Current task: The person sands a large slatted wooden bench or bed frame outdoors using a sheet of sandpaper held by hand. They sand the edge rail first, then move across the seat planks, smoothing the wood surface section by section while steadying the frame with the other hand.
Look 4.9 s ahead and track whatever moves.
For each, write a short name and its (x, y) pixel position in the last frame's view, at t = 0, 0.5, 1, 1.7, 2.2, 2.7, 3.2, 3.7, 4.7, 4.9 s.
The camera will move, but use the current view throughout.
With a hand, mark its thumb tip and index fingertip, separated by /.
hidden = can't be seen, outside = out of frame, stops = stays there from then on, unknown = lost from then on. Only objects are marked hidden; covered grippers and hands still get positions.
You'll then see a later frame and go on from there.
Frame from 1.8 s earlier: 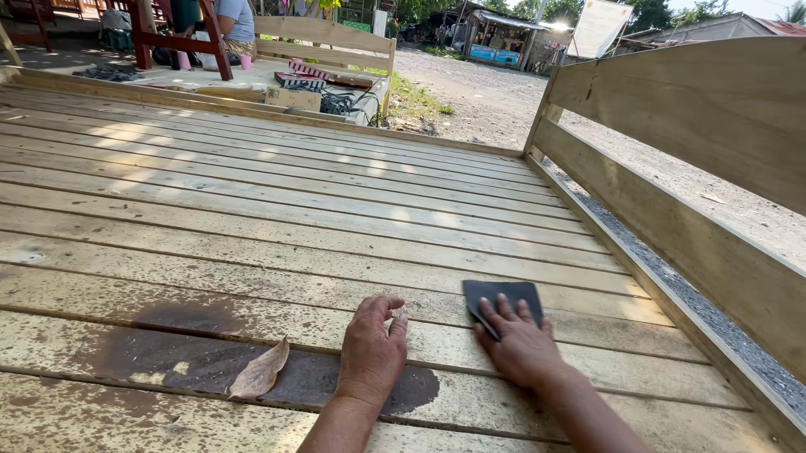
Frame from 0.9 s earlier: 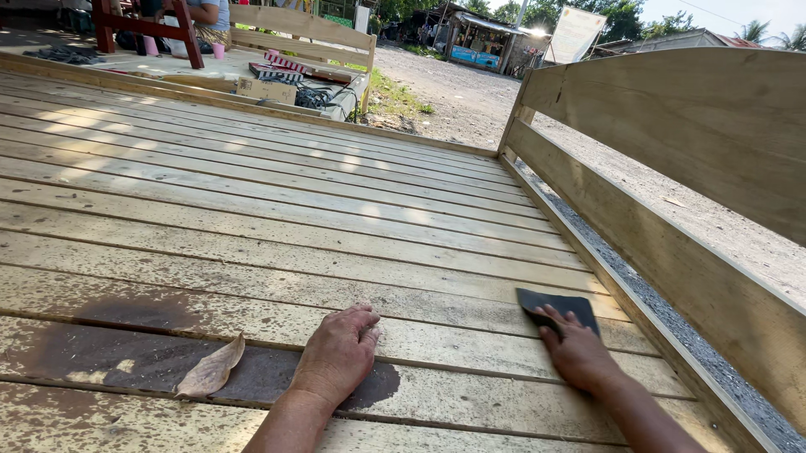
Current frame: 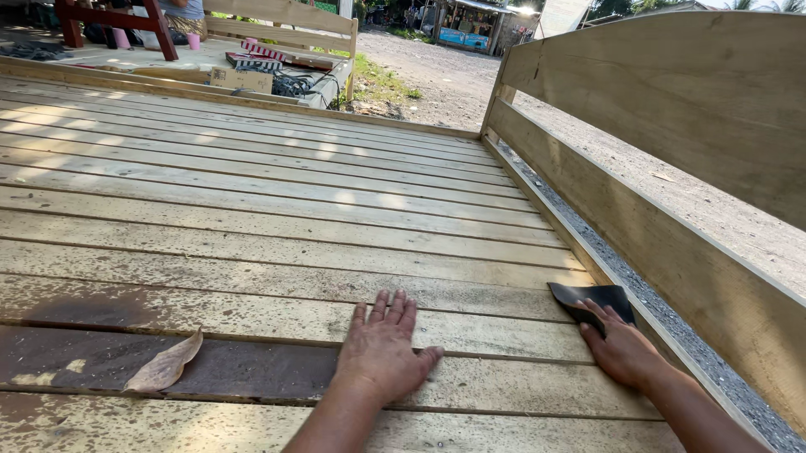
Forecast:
dark sandpaper sheet: (594, 307) (587, 299) (580, 286) (598, 307) (582, 313) (585, 286) (569, 289) (556, 298) (543, 303) (532, 285)
left hand: (441, 346)/(413, 295) (467, 349)/(442, 307) (468, 346)/(444, 305) stops
right hand: (582, 326)/(582, 297) (582, 313)/(582, 288) (575, 300)/(575, 278) (598, 322)/(594, 299) (582, 339)/(575, 310) (575, 304)/(586, 280) (559, 308)/(559, 278) (546, 317)/(543, 285) (540, 325)/(533, 295) (517, 302)/(518, 273)

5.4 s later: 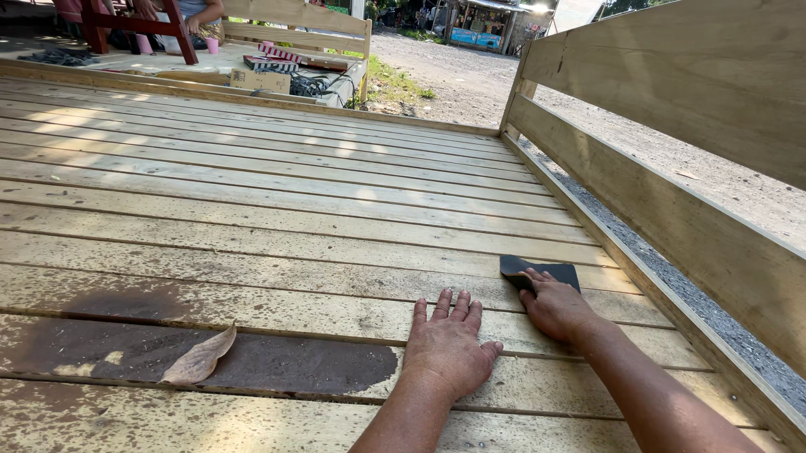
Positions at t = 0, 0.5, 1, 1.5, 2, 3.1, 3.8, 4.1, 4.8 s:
dark sandpaper sheet: (540, 278) (526, 277) (510, 280) (532, 287) (466, 278) (468, 278) (542, 295) (527, 292) (503, 280)
left hand: (498, 345)/(478, 303) (499, 344)/(478, 303) (487, 320)/(467, 282) (471, 294)/(450, 273) (464, 285)/(444, 267) (438, 270)/(414, 246) (438, 269)/(415, 251) stops
right hand: (523, 292)/(527, 267) (509, 293)/(513, 267) (485, 300)/(485, 273) (520, 305)/(521, 276) (460, 311)/(456, 283) (449, 307)/(452, 278) (524, 318)/(521, 292) (507, 311)/(505, 285) (479, 296)/(480, 270)

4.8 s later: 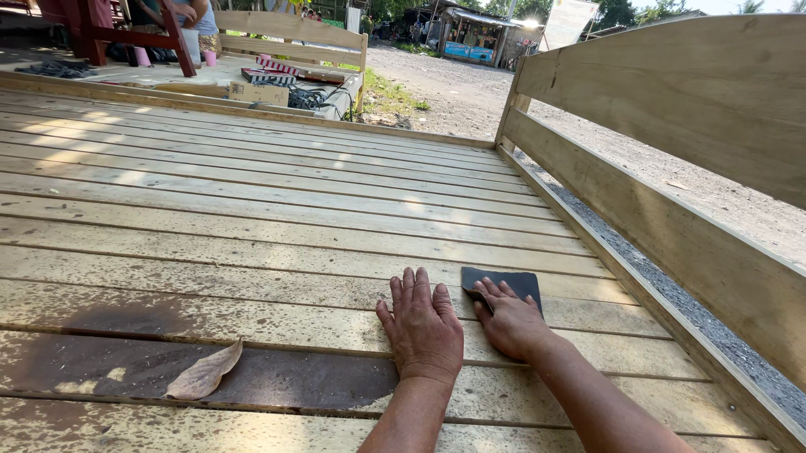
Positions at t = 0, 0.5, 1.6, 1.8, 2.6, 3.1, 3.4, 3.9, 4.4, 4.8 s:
dark sandpaper sheet: (501, 291) (599, 312) (647, 346) (640, 324) (544, 327) (644, 340) (474, 313) (477, 300) (572, 311) (517, 298)
left hand: (441, 286)/(416, 268) (497, 342)/(495, 331) (494, 339)/(492, 334) (493, 335)/(491, 330) (420, 283)/(416, 274) (420, 282)/(416, 274) (417, 285)/(415, 277) (428, 288)/(421, 283) (348, 310)/(319, 283) (350, 310)/(323, 281)
right hand: (477, 307)/(479, 281) (575, 325)/(571, 301) (634, 368)/(622, 335) (615, 338)/(614, 310) (518, 357)/(519, 322) (600, 347)/(598, 317) (467, 351)/(457, 319) (466, 326)/(462, 300) (527, 312)/(543, 288) (488, 309)/(495, 275)

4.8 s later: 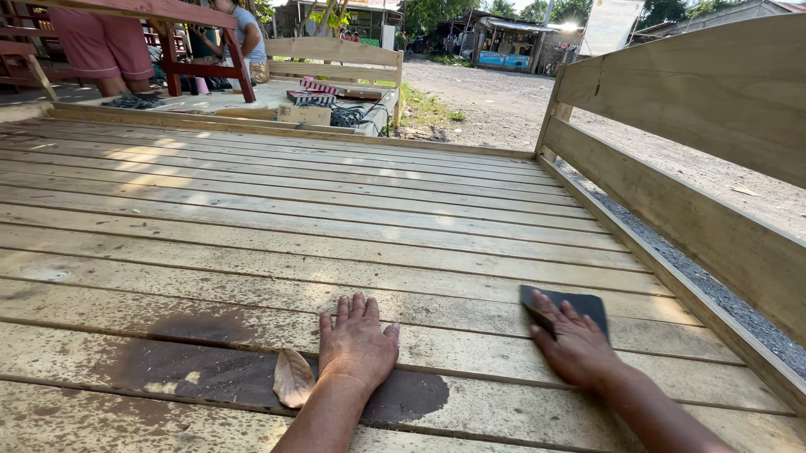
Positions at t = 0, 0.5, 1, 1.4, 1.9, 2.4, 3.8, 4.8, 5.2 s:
dark sandpaper sheet: (564, 315) (493, 328) (435, 332) (592, 368) (523, 326) (408, 287) (439, 334) (409, 326) (379, 333)
left hand: (393, 324)/(367, 295) (387, 316)/(373, 288) (341, 330)/(328, 300) (251, 326)/(239, 296) (274, 316)/(264, 284) (296, 320)/(291, 288) (294, 317)/(294, 289) (301, 322)/(309, 295) (299, 318)/(309, 293)
right hand: (533, 326)/(539, 290) (468, 353)/(465, 323) (396, 347)/(404, 319) (534, 355)/(546, 328) (485, 329)/(496, 304) (383, 298)/(389, 279) (411, 352)/(418, 320) (380, 349)/(386, 318) (347, 361)/(356, 328)

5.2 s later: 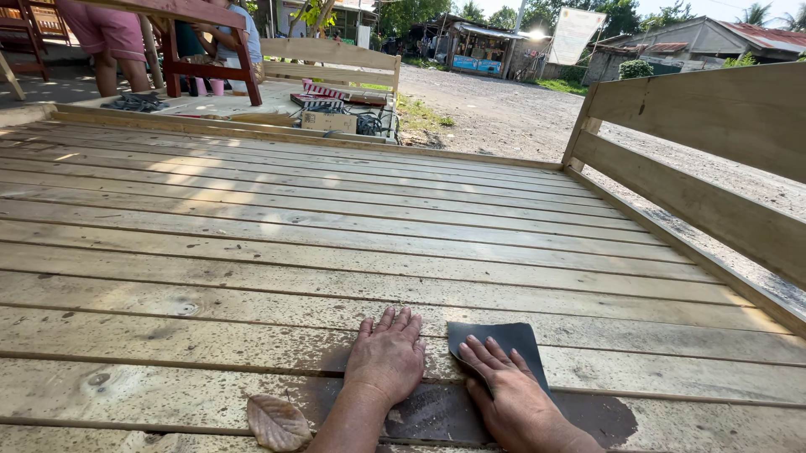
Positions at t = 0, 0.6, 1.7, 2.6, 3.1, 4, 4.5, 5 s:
dark sandpaper sheet: (496, 352) (471, 345) (407, 333) (678, 362) (508, 326) (589, 355) (580, 342) (576, 337)
left hand: (423, 341)/(417, 314) (404, 318)/(394, 310) (295, 292)/(318, 276) (350, 288)/(360, 285) (360, 305)/(365, 307) (371, 307)/(368, 313) (377, 312)/(367, 312) (378, 310)/(369, 307)
right hand: (471, 382)/(466, 347) (448, 374)/(439, 343) (381, 361)/(380, 328) (621, 357)/(629, 333) (482, 343)/(480, 315) (562, 366)/(556, 340) (547, 354)/(548, 330) (541, 346)/(543, 324)

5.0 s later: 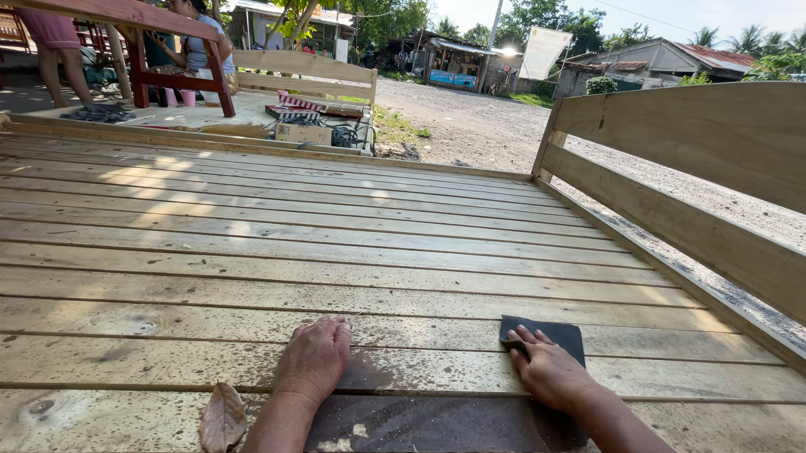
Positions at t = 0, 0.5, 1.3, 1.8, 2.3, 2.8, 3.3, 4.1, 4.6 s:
dark sandpaper sheet: (543, 344) (525, 335) (578, 348) (438, 342) (530, 351) (572, 346) (477, 344) (524, 339) (412, 345)
left hand: (346, 322)/(339, 320) (347, 324)/(340, 322) (345, 326)/(339, 324) (356, 332)/(351, 322) (362, 331)/(359, 324) (359, 332)/(358, 324) (360, 335)/(359, 325) (366, 338)/(364, 323) (362, 326)/(359, 319)
right hand: (510, 354)/(513, 331) (492, 341)/(494, 320) (548, 358)/(549, 336) (416, 361)/(413, 340) (497, 361)/(497, 341) (532, 345)/(539, 323) (452, 362)/(452, 334) (497, 354)/(497, 326) (382, 379)/(390, 341)

